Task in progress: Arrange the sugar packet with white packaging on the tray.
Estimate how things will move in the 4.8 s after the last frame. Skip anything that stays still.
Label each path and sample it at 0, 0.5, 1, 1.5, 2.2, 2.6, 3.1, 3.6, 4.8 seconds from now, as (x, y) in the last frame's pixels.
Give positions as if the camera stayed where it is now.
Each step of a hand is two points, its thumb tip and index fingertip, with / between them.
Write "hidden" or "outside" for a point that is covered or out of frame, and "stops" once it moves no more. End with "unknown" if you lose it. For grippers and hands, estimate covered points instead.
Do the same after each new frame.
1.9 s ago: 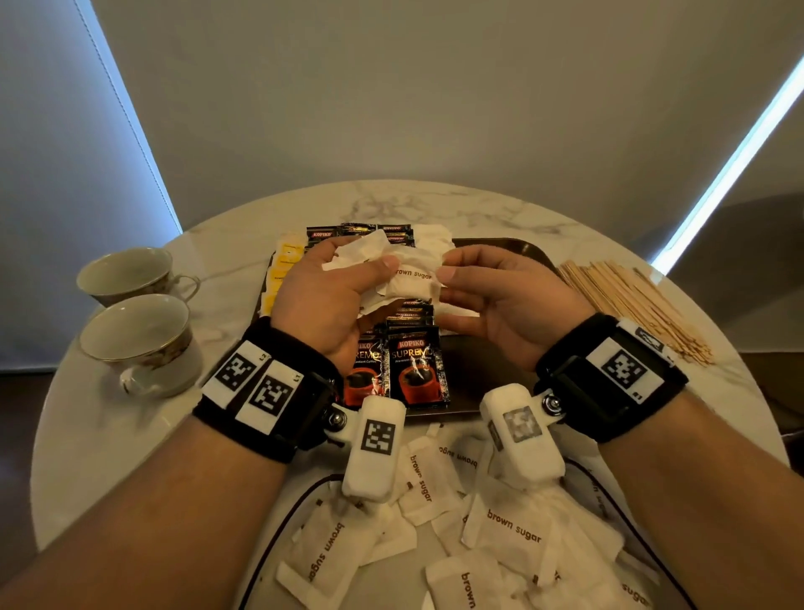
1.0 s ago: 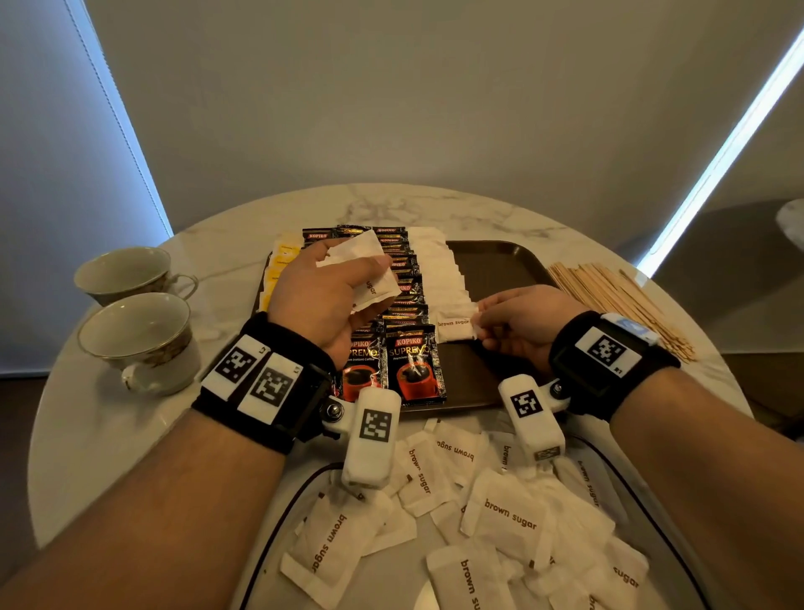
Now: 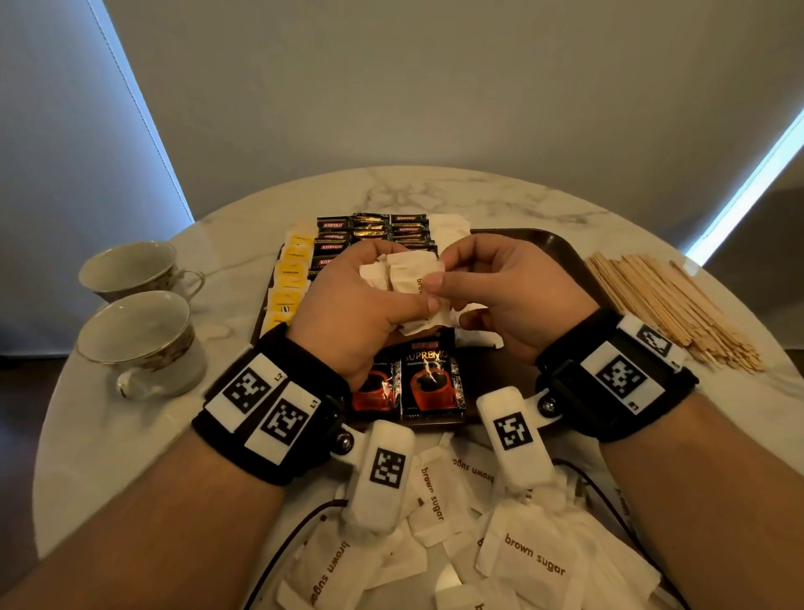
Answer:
small bunch of white sugar packets: (382, 279) (398, 270) (401, 280) (385, 269) (399, 286) (394, 282) (395, 285) (391, 285) (405, 282)
white brown-sugar packet: (413, 277) (446, 297) (454, 268) (439, 273) (484, 311) (480, 336) (478, 343) stops
left hand: (437, 309)/(414, 260) (431, 281)/(404, 259) (403, 254)/(403, 251) (420, 281)/(407, 245) (405, 250)/(405, 254) (400, 249)/(397, 252) (402, 256)/(398, 254) (394, 261)/(391, 258) (416, 292)/(415, 258)
right hand: (426, 281)/(434, 272) (447, 262)/(447, 254) (462, 249)/(458, 248) (448, 292)/(445, 270) (509, 321)/(503, 311) (505, 339)/(500, 331) (474, 311)/(471, 316) (512, 234)/(507, 249) (497, 245)/(491, 254)

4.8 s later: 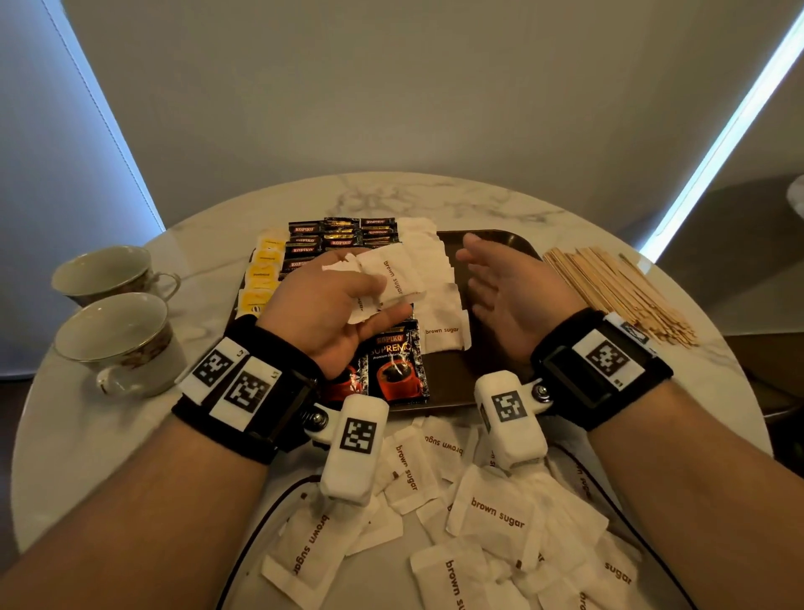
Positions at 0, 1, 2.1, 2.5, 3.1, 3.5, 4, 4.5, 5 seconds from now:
small bunch of white sugar packets: (374, 277) (372, 296) (372, 285) (365, 292) (367, 295) (358, 295) (355, 283) (361, 281) (365, 270)
white brown-sugar packet: (396, 270) (411, 261) (444, 350) (444, 350) (444, 350) (444, 350) hidden hidden hidden
white brown-sugar packet: hidden hidden (376, 285) (400, 287) (413, 277) (442, 318) (445, 356) (447, 362) (447, 362)
left hand: (384, 285)/(383, 254) (390, 259)/(384, 261) (367, 279)/(370, 259) (389, 269)/(390, 262) (397, 267)/(391, 266) (361, 288)/(372, 266) (358, 279)/(363, 252) (357, 296)/(371, 257) (402, 295)/(388, 252)
right hand: (457, 240)/(454, 250) (425, 264)/(426, 262) (456, 312)/(458, 305) (425, 279)/(425, 288) (415, 266)/(424, 263) (464, 305)/(457, 301) (458, 338)/(447, 335) (459, 314)/(457, 312) (416, 290)/(422, 301)

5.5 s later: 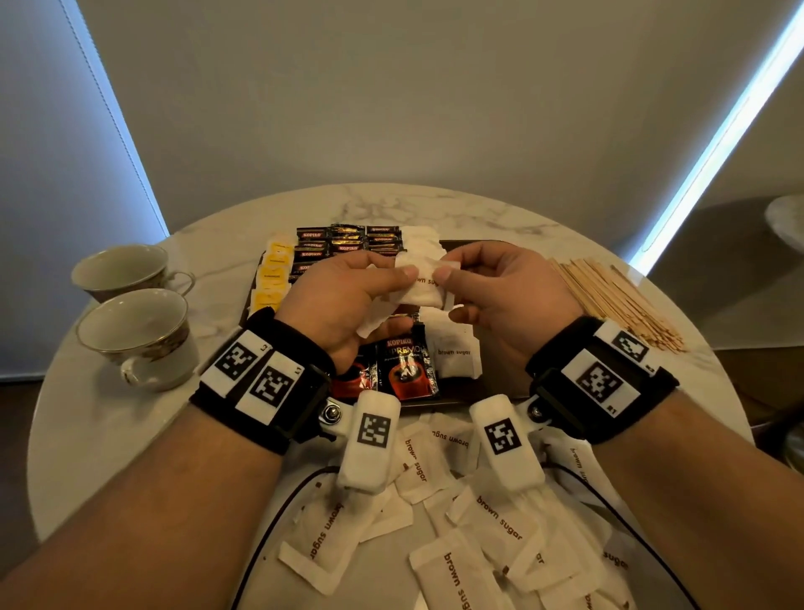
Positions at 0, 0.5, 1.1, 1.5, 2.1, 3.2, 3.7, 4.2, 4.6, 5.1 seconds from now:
white brown-sugar packet: (422, 282) (459, 356) (458, 368) (458, 368) (458, 368) hidden hidden hidden hidden hidden
white brown-sugar packet: hidden (370, 293) (375, 282) (408, 297) (449, 280) (466, 380) (458, 380) (476, 375) (472, 377) (465, 374)
left hand: (416, 272)/(410, 273) (370, 292)/(370, 259) (368, 295)/(377, 253) (398, 306)/(409, 278) (422, 284)/(423, 268) (444, 392)/(453, 386) (456, 403)/(459, 397) (474, 395)/(467, 376) (466, 403)/(484, 375) (463, 345)/(458, 321)
right hand: (437, 271)/(440, 267) (474, 344)/(468, 342) (463, 327)/(470, 321) (443, 306)/(445, 317) (453, 262)/(448, 263) (473, 364)/(471, 347) (473, 357)/(463, 372) (493, 291)/(482, 287) (495, 277)/(478, 283) (501, 252)/(480, 270)

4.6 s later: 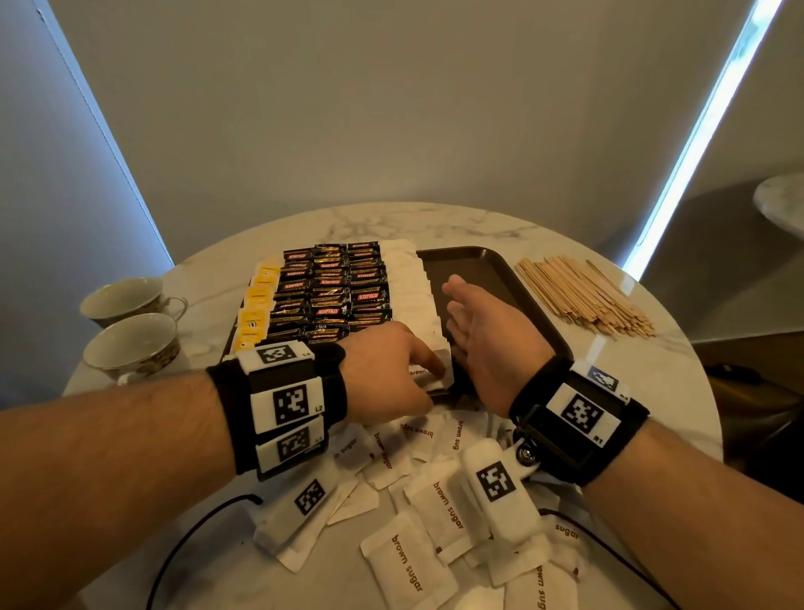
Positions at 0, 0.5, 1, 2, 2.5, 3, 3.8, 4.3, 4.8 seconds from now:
large bunch of white sugar packets: hidden (416, 480) (416, 480) (416, 480) (378, 476) (384, 466) (361, 351) (375, 295) (306, 278)
left hand: (430, 397)/(449, 371) (426, 344)/(425, 322) (413, 296)/(415, 281) (418, 270)/(425, 259) (314, 537)/(351, 450) (328, 523)/(379, 436) (329, 363)/(349, 341) (385, 281)/(384, 277) (303, 268)/(314, 268)
right hand: (447, 278)/(441, 286) (454, 256)/(445, 275) (443, 227)/(437, 254) (409, 216)/(413, 225) (445, 530)/(375, 485) (502, 555)/(392, 522) (381, 375)/(372, 370) (376, 306)/(376, 304) (403, 319)/(396, 302)

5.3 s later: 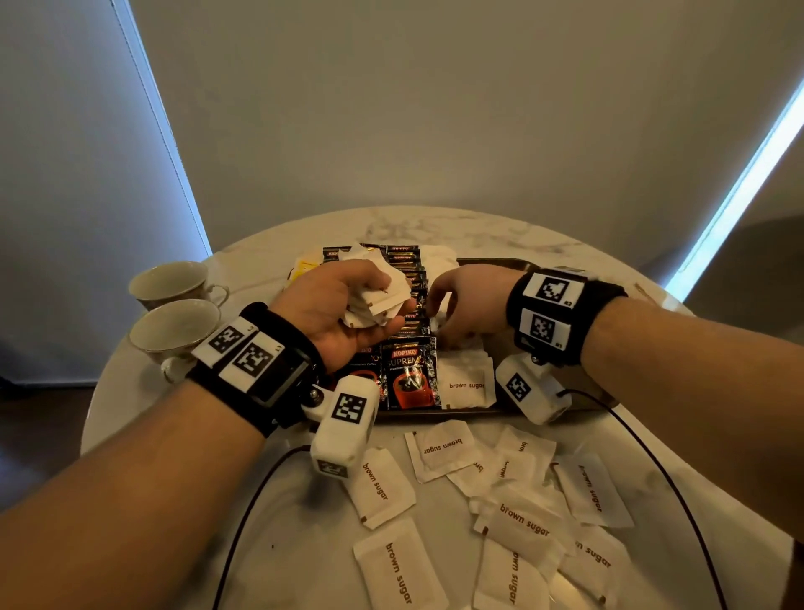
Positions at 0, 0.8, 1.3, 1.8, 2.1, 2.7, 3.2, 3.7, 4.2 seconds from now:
large bunch of white sugar packets: (373, 289) (397, 251) (390, 259) (391, 264) (395, 268) (393, 261) (383, 260) (368, 257) (373, 258)
white brown-sugar packet: (442, 319) (430, 264) (438, 264) (455, 253) (442, 262) (449, 262) (451, 253) (477, 253) (474, 258)
left hand: (388, 286)/(397, 277) (430, 257)/(418, 247) (416, 244)/(412, 242) (424, 270)/(411, 248) (437, 276)/(426, 249) (433, 277)/(422, 245) (414, 262)/(406, 254) (397, 248)/(391, 248) (402, 249)/(397, 246)
right hand: (433, 346)/(426, 318) (439, 267)/(437, 258) (444, 273)/(438, 258) (462, 239)/(463, 244) (448, 253)/(451, 259) (457, 246)/(447, 259) (461, 252)/(459, 250) (490, 254)/(488, 248) (493, 252)/(489, 255)

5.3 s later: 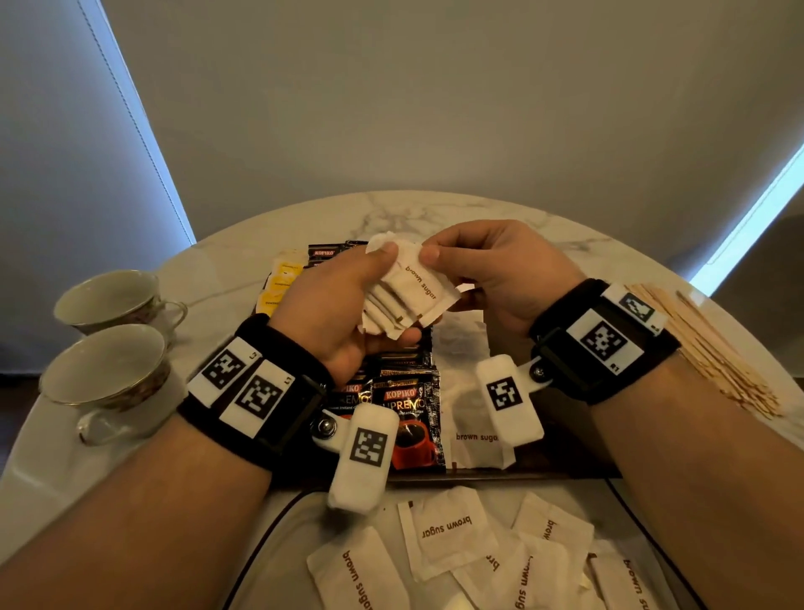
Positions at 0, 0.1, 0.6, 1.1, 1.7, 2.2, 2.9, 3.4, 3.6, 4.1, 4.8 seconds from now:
large bunch of white sugar packets: (392, 292) (387, 288) (370, 272) (364, 264) (357, 258) (354, 254) (386, 278) (378, 281) (380, 281) (371, 272) (371, 272)
white brown-sugar packet: (423, 282) (432, 270) (419, 264) (413, 257) (494, 234) (487, 265) (487, 269) (487, 269) (487, 269) (487, 269) hidden
white brown-sugar packet: hidden hidden hidden hidden hidden hidden (398, 270) (431, 271) (433, 274) (479, 229) (490, 272)
left hand: (396, 245)/(408, 256) (389, 253)/(402, 254) (388, 254)/(382, 246) (408, 273)/(389, 242) (384, 253)/(373, 243) (380, 250)/(366, 237) (398, 287)/(402, 263) (422, 293)/(411, 269) (422, 298)/(410, 272) (399, 277)/(392, 267) (398, 275)/(398, 268)
right hand: (423, 256)/(420, 257) (432, 241)/(425, 246) (409, 274)/(420, 251) (425, 242)/(424, 255) (514, 245)/(515, 236) (510, 273)/(506, 275) (500, 263)/(488, 263) (437, 260)/(441, 274) (451, 252)/(445, 253) (492, 243)/(496, 235) (511, 279)/(508, 274)

